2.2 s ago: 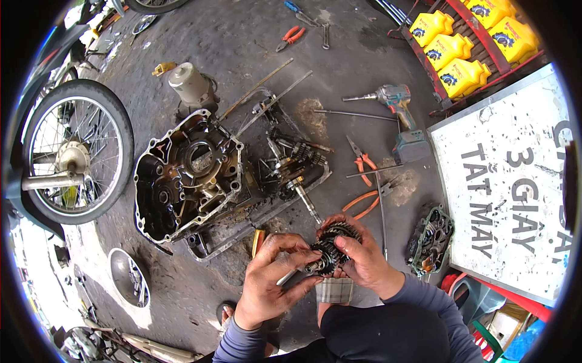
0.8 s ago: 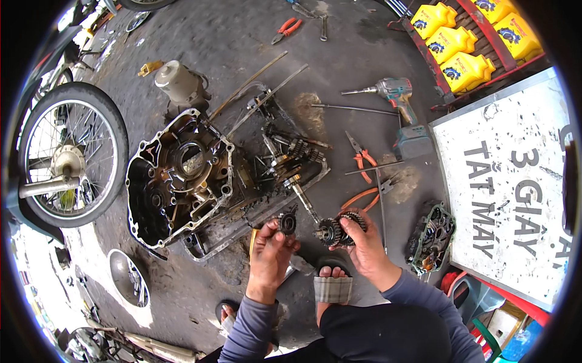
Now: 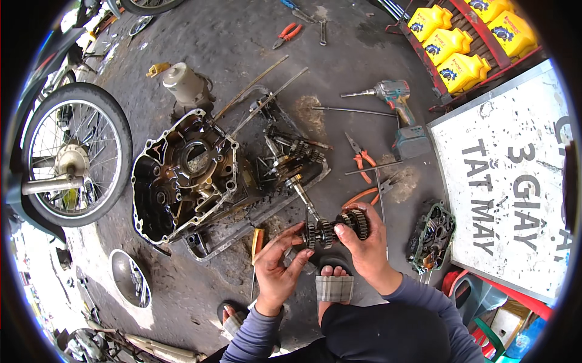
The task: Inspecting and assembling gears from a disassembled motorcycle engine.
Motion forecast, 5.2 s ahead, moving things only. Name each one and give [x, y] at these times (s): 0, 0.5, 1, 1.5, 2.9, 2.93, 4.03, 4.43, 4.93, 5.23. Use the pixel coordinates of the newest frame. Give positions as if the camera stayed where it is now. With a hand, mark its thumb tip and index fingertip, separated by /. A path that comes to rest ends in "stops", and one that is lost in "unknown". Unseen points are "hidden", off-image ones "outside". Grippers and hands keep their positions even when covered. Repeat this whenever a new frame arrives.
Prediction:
shaft with large gear cluster: [338, 230] [336, 230] [335, 230] [331, 231] [332, 229] [332, 229] [325, 218] [310, 184] [298, 159] [289, 141]
small dark gear: [310, 235] [313, 235] [315, 236] [307, 239] [314, 235] [314, 235] [313, 222] [305, 176] [301, 162] [296, 149]
left hand: [311, 252]/[301, 240] [312, 251]/[291, 246] [312, 255]/[288, 243] [310, 256]/[288, 245] [312, 249]/[303, 231] [312, 249]/[303, 231] [304, 227]/[303, 219] [288, 175]/[295, 169] [287, 162]/[298, 157] [278, 157]/[288, 150]
right hand: [338, 227]/[348, 211] [341, 223]/[344, 213] [339, 221]/[342, 213] [333, 226]/[342, 211] [337, 220]/[336, 212] [338, 220]/[336, 212] [331, 207]/[334, 204] [320, 182]/[318, 184] [319, 194]/[303, 147] [316, 176]/[300, 139]

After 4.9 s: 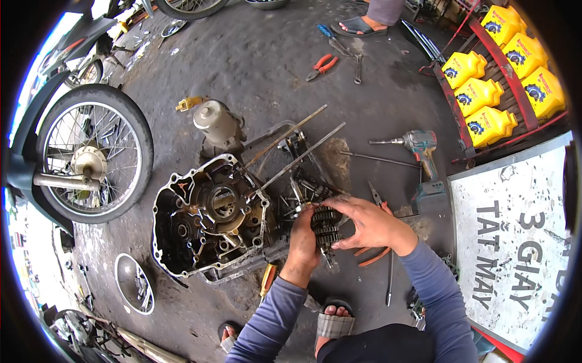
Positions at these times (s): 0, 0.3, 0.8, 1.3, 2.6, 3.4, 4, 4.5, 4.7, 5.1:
shaft with large gear cluster: [326, 225] [319, 206] [267, 150] [271, 151] [267, 167] stops
small dark gear: [324, 211] [321, 199] hidden hidden hidden hidden hidden hidden hidden hidden
splined shaft with small gears: [328, 201] [328, 201] [328, 201] [328, 201] [328, 201] [343, 205] [336, 322] [331, 337] [328, 334] [337, 329]
steel ball bearing: hidden hidden hidden hidden hidden [335, 189] [315, 303] [308, 324] [304, 317] [287, 309]
steel spur gear: hidden hidden hidden hidden hidden hidden [325, 305] [318, 319] [313, 315] [320, 307]
left hand: [310, 208]/[321, 204] [302, 204]/[312, 197] [298, 275]/[304, 267] [304, 282]/[308, 275] [317, 287]/[318, 283] [317, 263]/[314, 257] [320, 324]/[305, 288] [304, 333]/[307, 309] [304, 329]/[309, 304] [290, 324]/[287, 296]
right hand: [337, 246]/[328, 200] [337, 230]/[327, 191] [279, 167]/[266, 135] [287, 161]/[278, 132] [351, 196]/[351, 202] [350, 221]/[351, 201] [327, 323]/[337, 287] [322, 333]/[339, 302] [321, 326]/[340, 299] [329, 319]/[353, 289]

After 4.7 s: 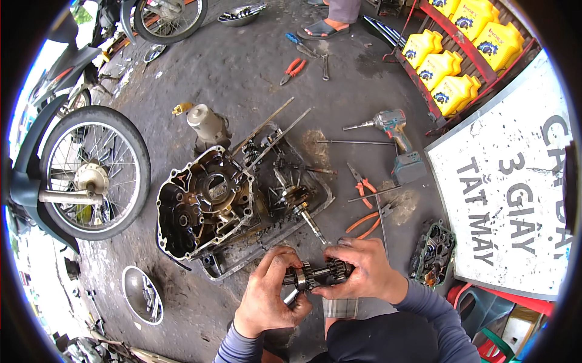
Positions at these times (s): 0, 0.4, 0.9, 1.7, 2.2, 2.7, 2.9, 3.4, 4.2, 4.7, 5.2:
splined shaft with small gears: [317, 275] [321, 266] [333, 260] [331, 262] [328, 270] [336, 274] [332, 280] [335, 268] [327, 275] [322, 279] [312, 287]
steel ball bearing: [299, 278] [283, 272] [277, 270] [295, 271] [290, 282] [286, 285] [279, 286] [259, 288] [273, 296] hidden hidden
steel spur gear: [308, 276] [313, 268] [328, 263] [323, 265] [317, 273] [330, 276] [326, 283] [260, 270] [285, 287] [283, 291] [272, 293]
left hand: [302, 292]/[301, 262] [288, 287]/[281, 259] [261, 282]/[276, 251] [311, 283]/[297, 254] [310, 292]/[290, 266] [324, 294]/[304, 259] [338, 299]/[324, 261] [246, 276]/[268, 239] [305, 297]/[288, 260] [313, 295]/[298, 270] [304, 295]/[281, 277]
right hand: [318, 289]/[331, 259] [325, 280]/[341, 246] [336, 276]/[351, 243] [332, 277]/[350, 243] [329, 285]/[341, 250] [341, 293]/[341, 259] [336, 297]/[336, 263] [334, 280]/[345, 256] [329, 280]/[346, 254] [325, 288]/[334, 259] [328, 290]/[322, 271]

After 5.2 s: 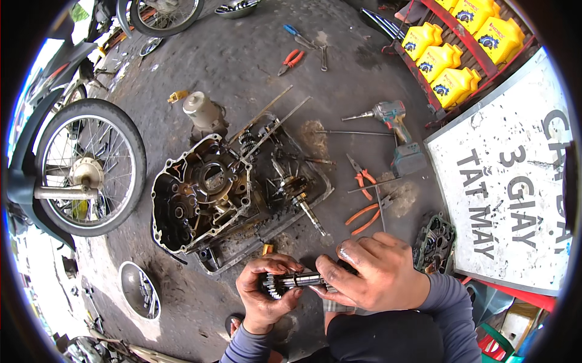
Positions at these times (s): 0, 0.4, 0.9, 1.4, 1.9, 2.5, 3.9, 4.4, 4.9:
splined shaft with small gears: [312, 280] [304, 280] [301, 279] [301, 279] [300, 276] [366, 244] [348, 276] [338, 278] [326, 285]
steel spur gear: [271, 286] [265, 284] [263, 283] [264, 281] [267, 276] [258, 272] [293, 286] [308, 289] hidden
left hand: [305, 288]/[280, 269] [297, 290]/[269, 270] [293, 290]/[267, 269] [293, 290]/[269, 267] [288, 288]/[278, 263] [247, 278]/[257, 263] [287, 275]/[301, 277] [305, 270]/[313, 271] [344, 296]/[340, 268]
right hand: [330, 283]/[324, 262] [324, 284]/[319, 262] [330, 276]/[319, 260] [330, 276]/[322, 262] [330, 274]/[322, 262] [372, 253]/[384, 227] [354, 283]/[359, 261] [348, 274]/[337, 277] [354, 276]/[336, 270]

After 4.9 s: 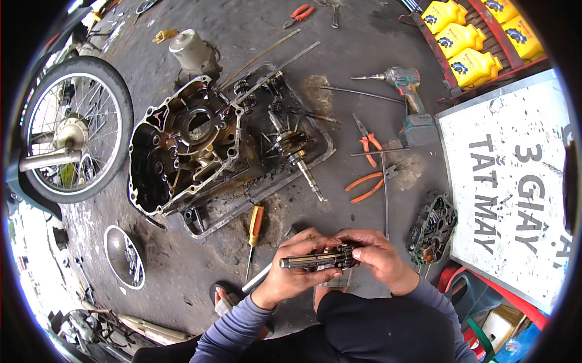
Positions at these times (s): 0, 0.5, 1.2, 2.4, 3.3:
splined shaft with small gears: [320, 260] [308, 260] [301, 258] [297, 271] [308, 282]
left hand: [339, 275]/[337, 242] [316, 279]/[308, 242] [297, 280]/[293, 237] [318, 290]/[304, 247] [324, 285]/[319, 263]
right hand: [353, 253]/[332, 243] [340, 272]/[335, 242] [337, 276]/[339, 244] [330, 297]/[323, 249] [345, 285]/[329, 247]

